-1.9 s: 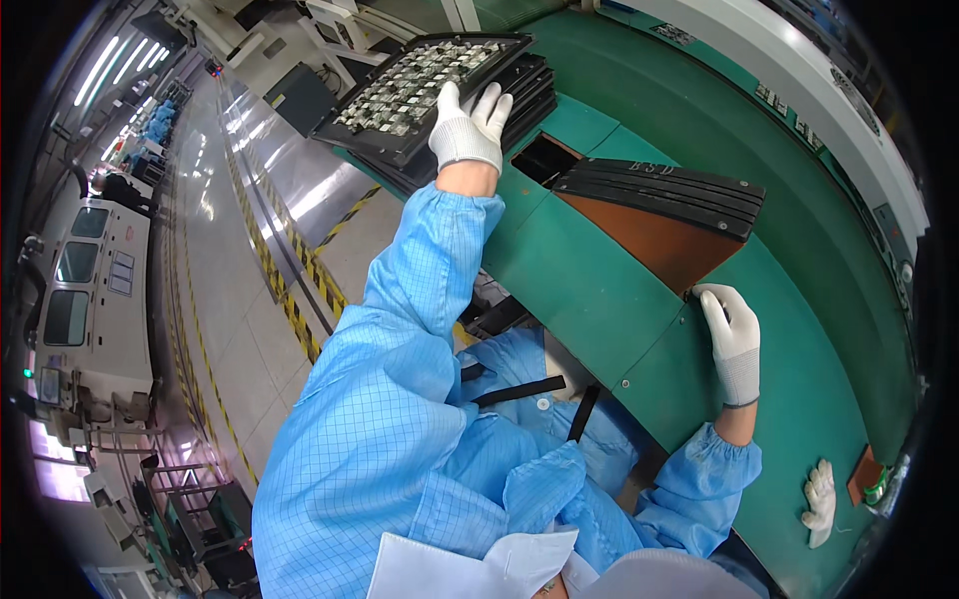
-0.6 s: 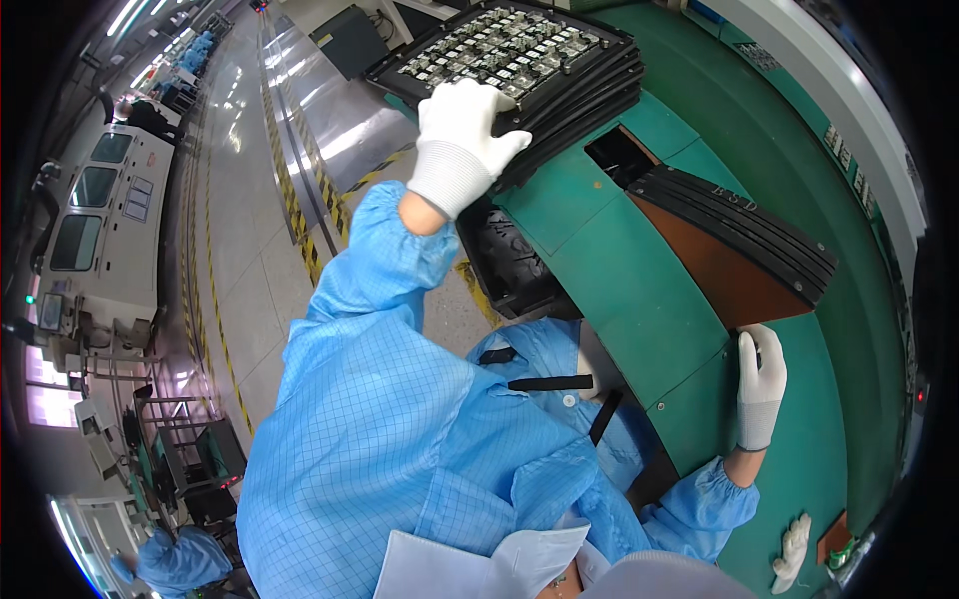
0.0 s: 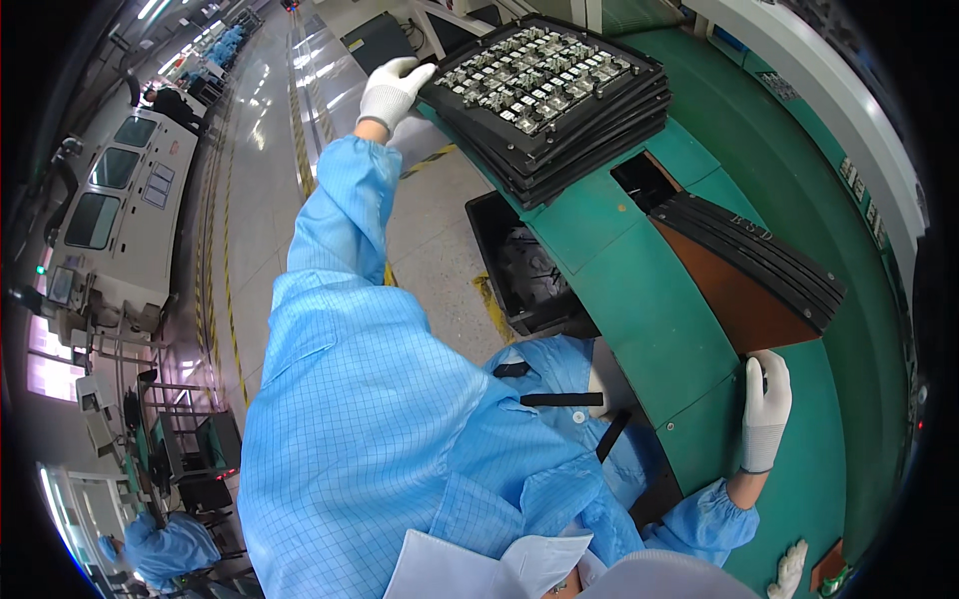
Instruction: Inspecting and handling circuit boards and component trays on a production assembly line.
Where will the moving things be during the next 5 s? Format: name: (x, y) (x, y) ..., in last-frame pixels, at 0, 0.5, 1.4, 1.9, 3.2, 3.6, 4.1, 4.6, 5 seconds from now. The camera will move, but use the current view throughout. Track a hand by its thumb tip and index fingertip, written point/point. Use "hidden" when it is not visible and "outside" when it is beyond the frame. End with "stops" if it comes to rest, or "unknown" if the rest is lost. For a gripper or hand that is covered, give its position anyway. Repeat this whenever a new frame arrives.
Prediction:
left hand: (433, 64)/(420, 62) (438, 69)/(428, 68) (429, 66)/(423, 65) (488, 40)/(475, 30) (583, 40)/(586, 24) (603, 44)/(601, 30) (648, 77)/(628, 54) (635, 84)/(617, 63) (639, 84)/(641, 57)

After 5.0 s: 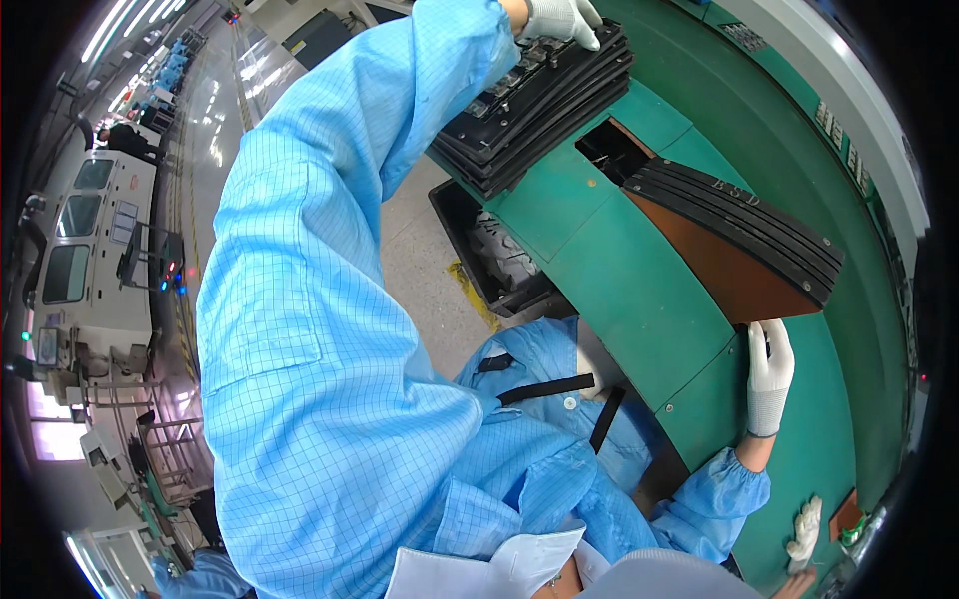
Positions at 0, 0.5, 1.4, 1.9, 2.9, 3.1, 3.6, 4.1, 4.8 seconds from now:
black circuit board panel: (512, 81) (512, 81) (512, 81) (512, 81) (512, 81) (512, 81) (512, 81) (494, 43) (488, 44)
left hand: (594, 48)/(594, 19) (423, 78)/(424, 54) (419, 103)/(409, 90) (455, 98)/(445, 85) (488, 96)/(474, 84) (487, 94)/(472, 82) (490, 94)/(480, 82) (506, 100)/(495, 85) (506, 103)/(496, 90)
right hand: (757, 326)/(755, 327) (753, 331)/(750, 326) (752, 332)/(750, 328) (752, 330)/(750, 326) (749, 331)/(751, 327) (750, 332)/(751, 329) (707, 221)/(711, 201) (563, 62)/(579, 69) (615, 41)/(616, 38)

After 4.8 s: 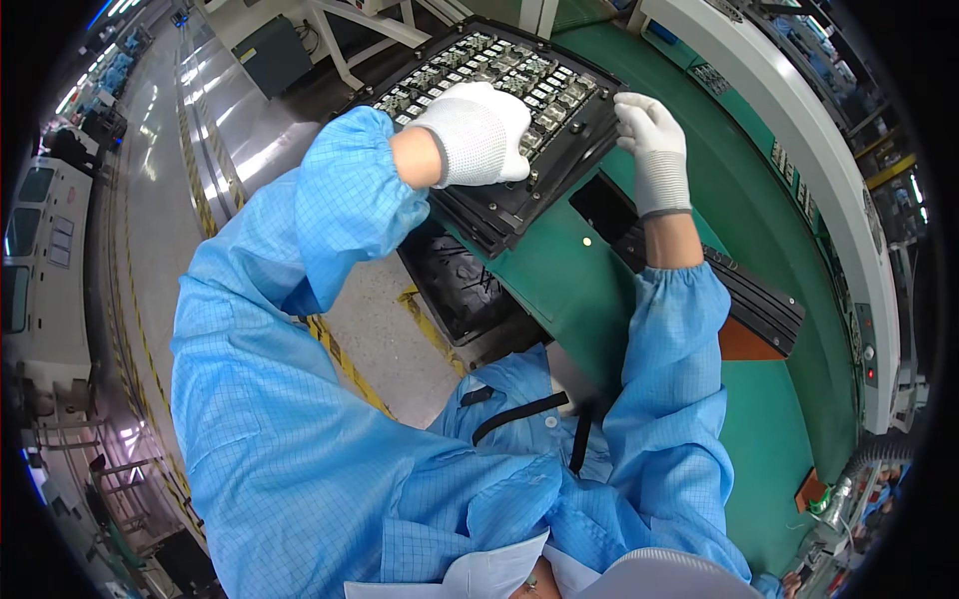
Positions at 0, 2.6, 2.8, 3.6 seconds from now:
black circuit board panel: (491, 90) (740, 227) (743, 227) (744, 234)
left hand: (511, 158)/(497, 141) (708, 167)/(695, 133) (720, 160)/(709, 127) (722, 165)/(712, 138)

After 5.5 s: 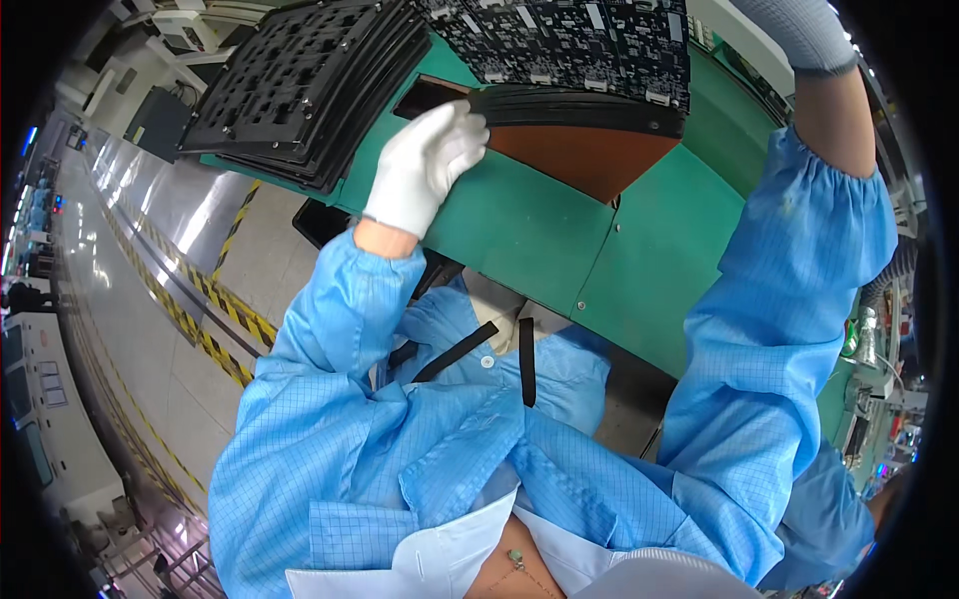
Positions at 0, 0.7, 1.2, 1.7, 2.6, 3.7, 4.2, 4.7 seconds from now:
black circuit board panel: (569, 42) (477, 69) (549, 49) (596, 53) (767, 224) (783, 294) (753, 227) (696, 255)
black circuit board half panel: hidden hidden hidden hidden hidden hidden (811, 294) (781, 209)
left hand: (437, 109)/(464, 108) (462, 167)/(476, 160) (475, 174)/(488, 164) (477, 181)/(490, 169) (745, 172)/(745, 142) (793, 270)/(795, 253) (784, 180)/(772, 164) (684, 177)/(680, 176)
right hand: outside (574, 21)/outside outside (670, 1)/(663, 8) (825, 304)/(836, 284) (810, 315)/(822, 312) (861, 315)/(859, 319) (802, 245)/(799, 229)

